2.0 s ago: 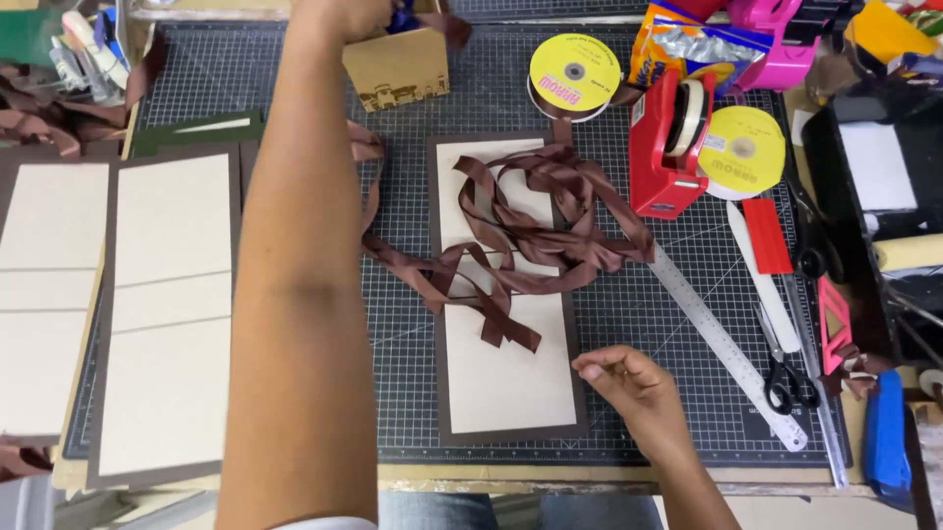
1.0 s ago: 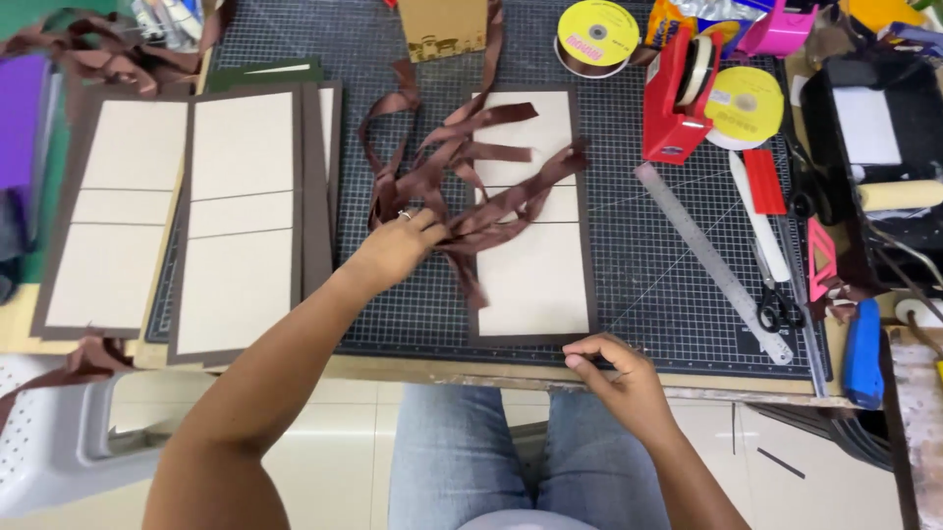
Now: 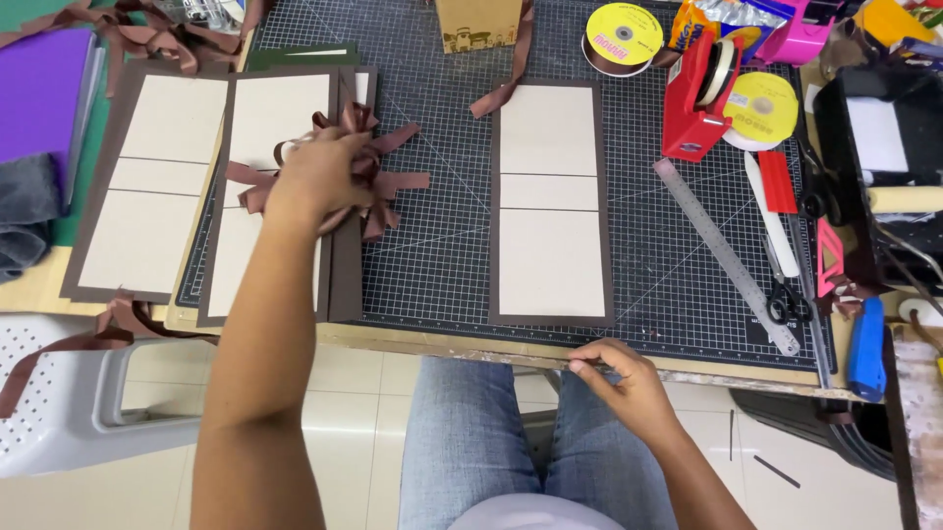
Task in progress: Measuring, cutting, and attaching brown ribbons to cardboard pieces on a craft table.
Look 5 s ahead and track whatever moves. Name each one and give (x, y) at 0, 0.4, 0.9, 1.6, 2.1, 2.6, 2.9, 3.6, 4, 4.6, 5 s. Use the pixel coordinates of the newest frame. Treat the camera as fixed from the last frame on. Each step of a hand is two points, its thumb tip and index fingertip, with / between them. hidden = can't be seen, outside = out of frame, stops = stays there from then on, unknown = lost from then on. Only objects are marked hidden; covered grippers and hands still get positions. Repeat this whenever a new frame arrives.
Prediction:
single brown ribbon strip: (522, 56) (529, 29) (489, 91) (422, 194) (423, 234) (415, 234) (412, 249) (434, 281) (430, 279) (430, 284) (453, 274)
metal ruler: (725, 256) (725, 256) (725, 256) (725, 256) (713, 268) (718, 290) (671, 289) (661, 292) (654, 298) (668, 291) (664, 290)
left hand: (404, 191)/(392, 128) (498, 102)/(519, 107) unknown
right hand: (575, 368)/(567, 359) (558, 360)/(553, 355) (563, 345)/(556, 336) (693, 279)/(716, 267) (719, 286)/(746, 262) (727, 314)/(738, 307) (699, 302)/(692, 288) (658, 308)/(660, 278) (654, 312)/(658, 284) (672, 298)/(668, 281) (672, 299)/(670, 278)

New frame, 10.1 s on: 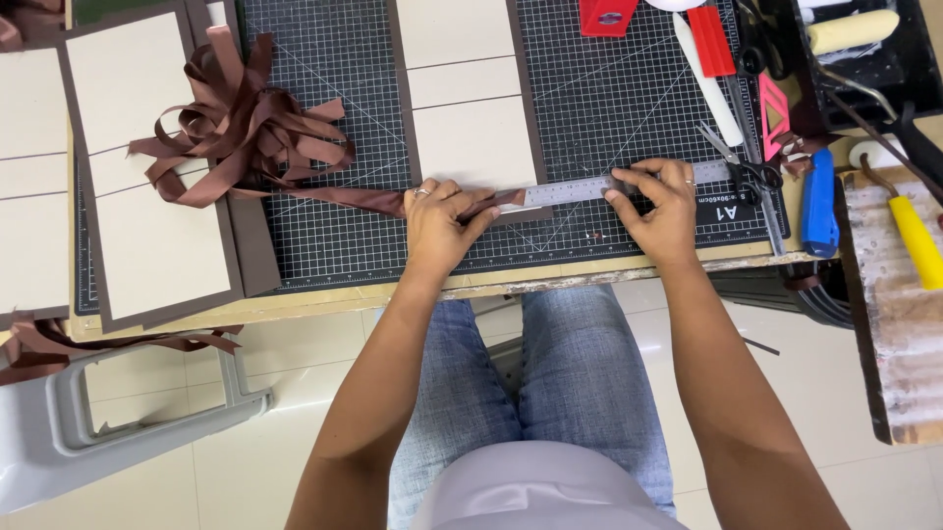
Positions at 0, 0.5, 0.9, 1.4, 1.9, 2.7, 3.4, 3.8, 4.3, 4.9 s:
single brown ribbon strip: (374, 200) (374, 200) (374, 200) (373, 200) (376, 199) (376, 199) (375, 198) (376, 198) (356, 215) (408, 312)
left hand: (495, 213)/(491, 193) (495, 214)/(492, 192) (495, 213)/(492, 192) (495, 212)/(492, 192) (494, 212)/(492, 194) (496, 211)/(493, 192) (496, 211)/(492, 192) (496, 211)/(492, 192) (458, 199)/(462, 192) (481, 282)/(490, 286)
right hand: (610, 192)/(615, 172) (610, 193)/(614, 173) (611, 193)/(615, 173) (609, 192)/(614, 172) (607, 193)/(613, 173) (609, 190)/(614, 172) (608, 190)/(613, 172) (608, 191)/(613, 171) (608, 189)/(610, 170) (514, 303)/(505, 275)

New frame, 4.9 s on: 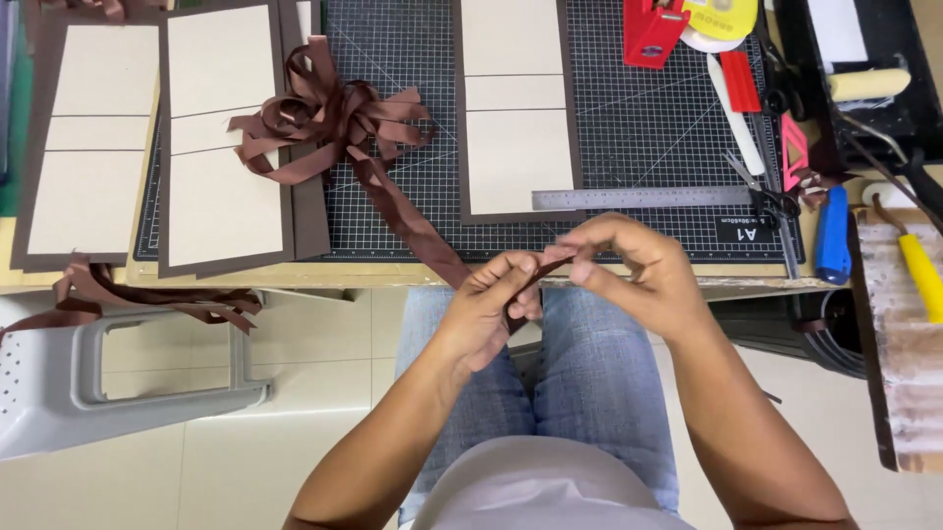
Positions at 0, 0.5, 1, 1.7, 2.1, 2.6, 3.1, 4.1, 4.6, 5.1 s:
single brown ribbon strip: (464, 277) (531, 270) (593, 209) (601, 313) (583, 294) (581, 272) (584, 281) (589, 240) (565, 242) (544, 279)
long thin glue brush: (891, 177) (891, 177) (891, 177) (891, 177) (891, 177) (891, 177) (880, 179) (906, 30) (802, 110) (733, 251)
left hand: (530, 259)/(538, 264) (526, 313)/(525, 288) (343, 165)/(323, 124) (317, 180)/(322, 171) (543, 231)/(540, 174) (577, 250)/(594, 252) (577, 266)/(591, 267) (584, 230)/(599, 226) (563, 226)/(574, 214) (551, 253)/(556, 240)
right hand: (567, 273)/(560, 248) (615, 195)/(620, 196) (857, 185)/(841, 166) (661, 257)/(660, 245) (624, 267)/(624, 246) (735, 235)/(751, 211) (920, 172)/(890, 175) (891, 17)/(881, 36) (867, 81)/(838, 102) (674, 234)/(642, 239)

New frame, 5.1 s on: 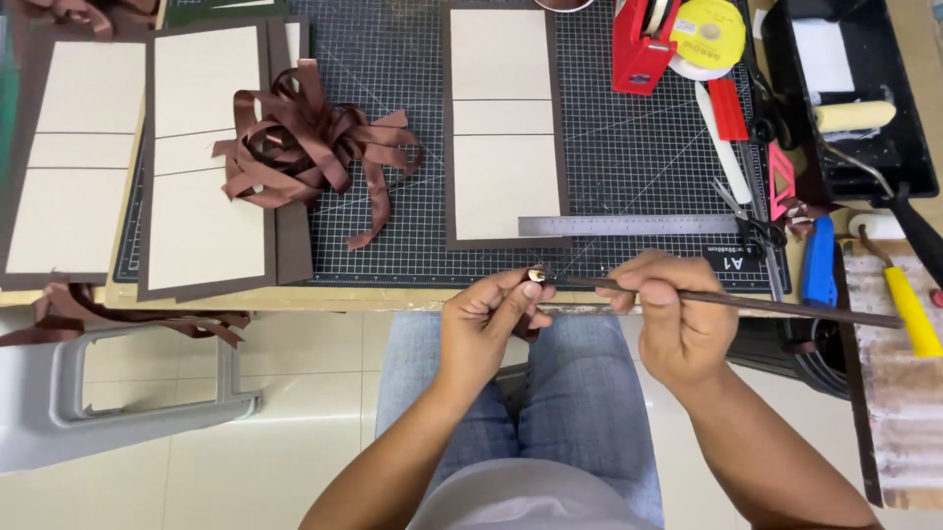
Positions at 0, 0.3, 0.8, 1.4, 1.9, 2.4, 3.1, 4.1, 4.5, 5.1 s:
single brown ribbon strip: (528, 312) (522, 329) (519, 339) (518, 343) (519, 341) (518, 340) (508, 346) (510, 349) (513, 343) (520, 343)
long thin glue brush: (715, 299) (674, 318) (681, 317) (689, 314) (681, 321) (691, 323) (670, 307) (673, 312) (687, 303) (925, 224)
left hand: (535, 287)/(540, 273) (541, 307)/(540, 282) (531, 310)/(533, 286) (527, 307)/(534, 283) (528, 304)/(532, 282) (525, 303)/(531, 281) (523, 309)/(527, 284) (524, 307)/(528, 282) (526, 303)/(531, 279) (524, 313)/(529, 275)
right hand: (655, 279)/(624, 280) (606, 291)/(591, 286) (610, 293)/(591, 287) (620, 287)/(599, 284) (615, 300)/(598, 294) (635, 300)/(610, 294) (604, 289)/(581, 282) (617, 295)/(593, 291) (634, 286)/(611, 281) (919, 202)/(888, 206)

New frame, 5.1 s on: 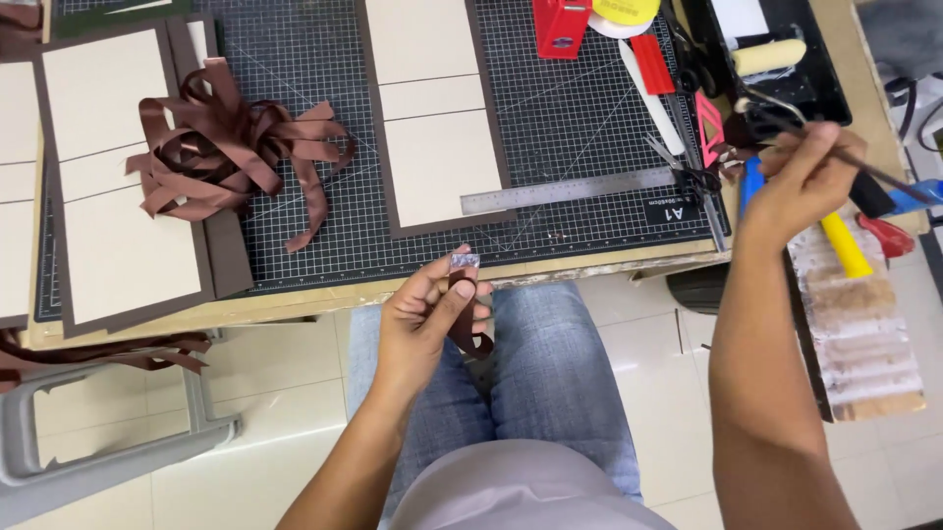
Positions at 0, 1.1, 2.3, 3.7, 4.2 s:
single brown ribbon strip: (466, 321) (487, 308) (471, 281) (466, 270) (465, 270)
long thin glue brush: (832, 150) (779, 158) stops
left hand: (465, 290)/(466, 252) (491, 293)/(461, 234) (424, 266)/(384, 217) (431, 246)/(427, 192) (431, 250)/(428, 193)
right hand: (825, 130)/(800, 138) (539, 281)/(525, 265) (470, 249)/(474, 252) (459, 231)/(466, 240) (458, 229)/(466, 238)

